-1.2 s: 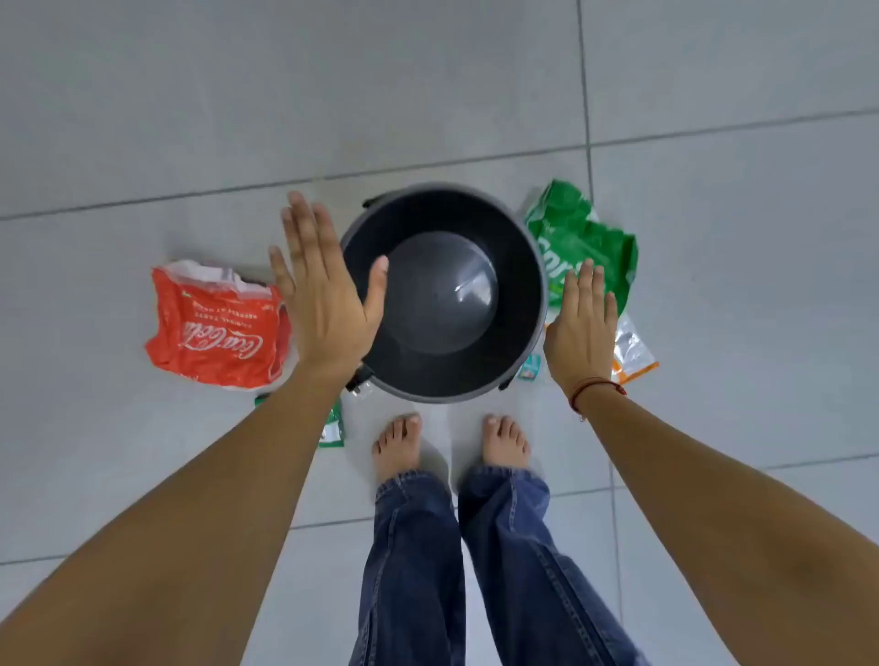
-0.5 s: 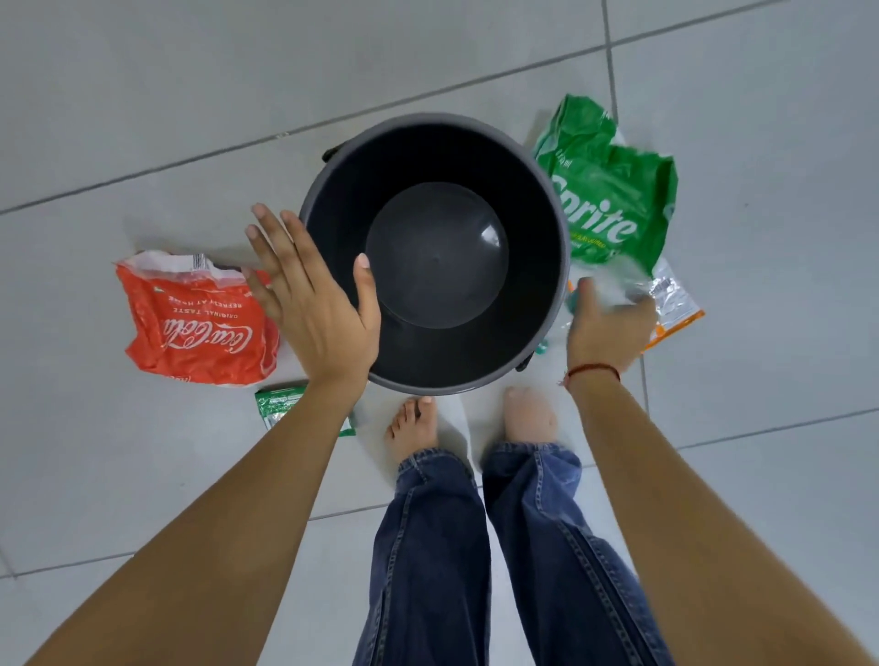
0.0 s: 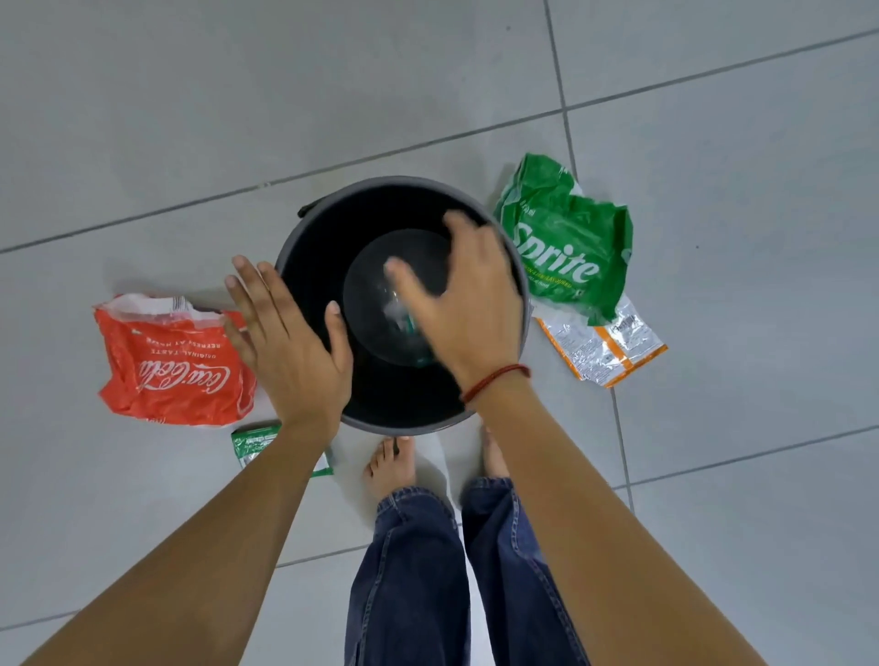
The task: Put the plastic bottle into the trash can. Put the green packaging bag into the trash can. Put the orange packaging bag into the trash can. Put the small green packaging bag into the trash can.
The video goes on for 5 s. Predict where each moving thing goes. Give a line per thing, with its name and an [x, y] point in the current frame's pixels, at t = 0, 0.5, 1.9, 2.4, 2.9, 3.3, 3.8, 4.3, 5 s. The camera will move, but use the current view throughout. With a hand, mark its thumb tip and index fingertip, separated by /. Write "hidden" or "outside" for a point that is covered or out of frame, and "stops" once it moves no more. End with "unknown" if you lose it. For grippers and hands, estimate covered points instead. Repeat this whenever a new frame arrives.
clear plastic bottle with teal cap: [404, 316] [395, 291] hidden hidden hidden hidden hidden hidden hidden
large green Sprite bag: [564, 242] [568, 236] [404, 304] [390, 266] stops
orange and silver snack bag: [602, 341] [602, 341] [602, 341] [609, 301] [613, 276] [391, 272] [356, 323] [375, 353] [375, 353]
clear plastic bottle with teal cap: hidden hidden hidden hidden hidden [250, 378] [250, 378] [316, 382] [354, 304]
left hand: [324, 299]/[254, 266] [323, 299]/[255, 266] [319, 298]/[258, 264] [321, 293]/[257, 264] [404, 435]/[386, 416] [330, 315]/[276, 268] [239, 316]/[228, 287] [398, 435]/[387, 415] [404, 444]/[394, 432]
right hand: [392, 261]/[443, 214] [518, 285]/[538, 242] [380, 335]/[383, 303] unknown

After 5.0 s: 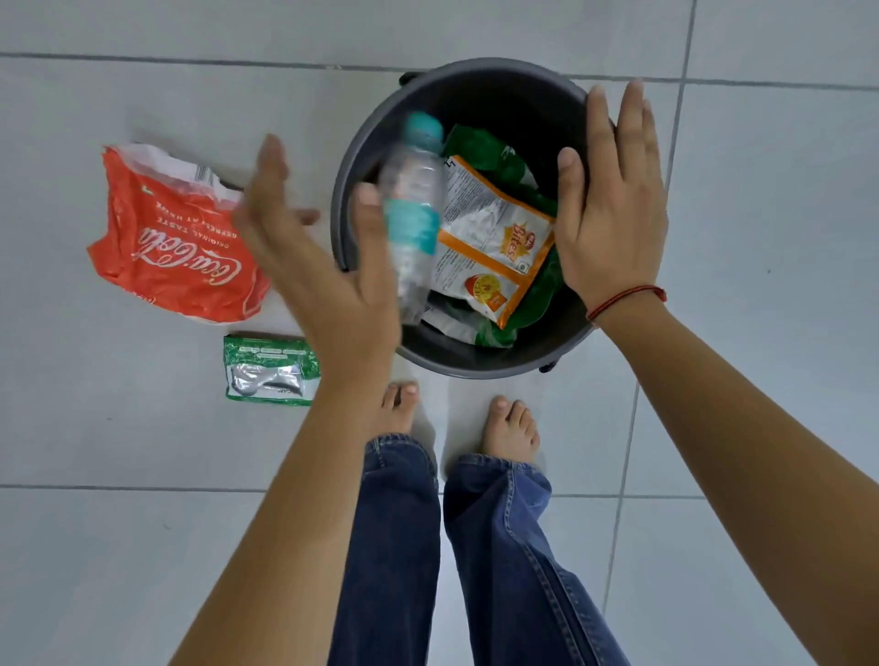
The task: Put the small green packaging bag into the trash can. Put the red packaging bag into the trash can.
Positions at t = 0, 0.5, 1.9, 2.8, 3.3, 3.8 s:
clear plastic bottle with teal cap: [412, 220] [449, 238] hidden hidden hidden hidden
small green and silver packet: [275, 369] [271, 371] [463, 230] [463, 230] hidden hidden
red Coca-Cola bag: [179, 236] [179, 236] [179, 236] [324, 227] [428, 221] [451, 250]
left hand: [406, 397]/[396, 382] [407, 406]/[401, 382] [409, 403]/[410, 380] [421, 351]/[414, 341] [534, 262]/[511, 244] [498, 279]/[455, 202]
right hand: [574, 149]/[606, 90] [573, 148]/[609, 88] [567, 149]/[605, 91] [609, 142]/[631, 92] [592, 144]/[634, 90] [586, 143]/[634, 96]

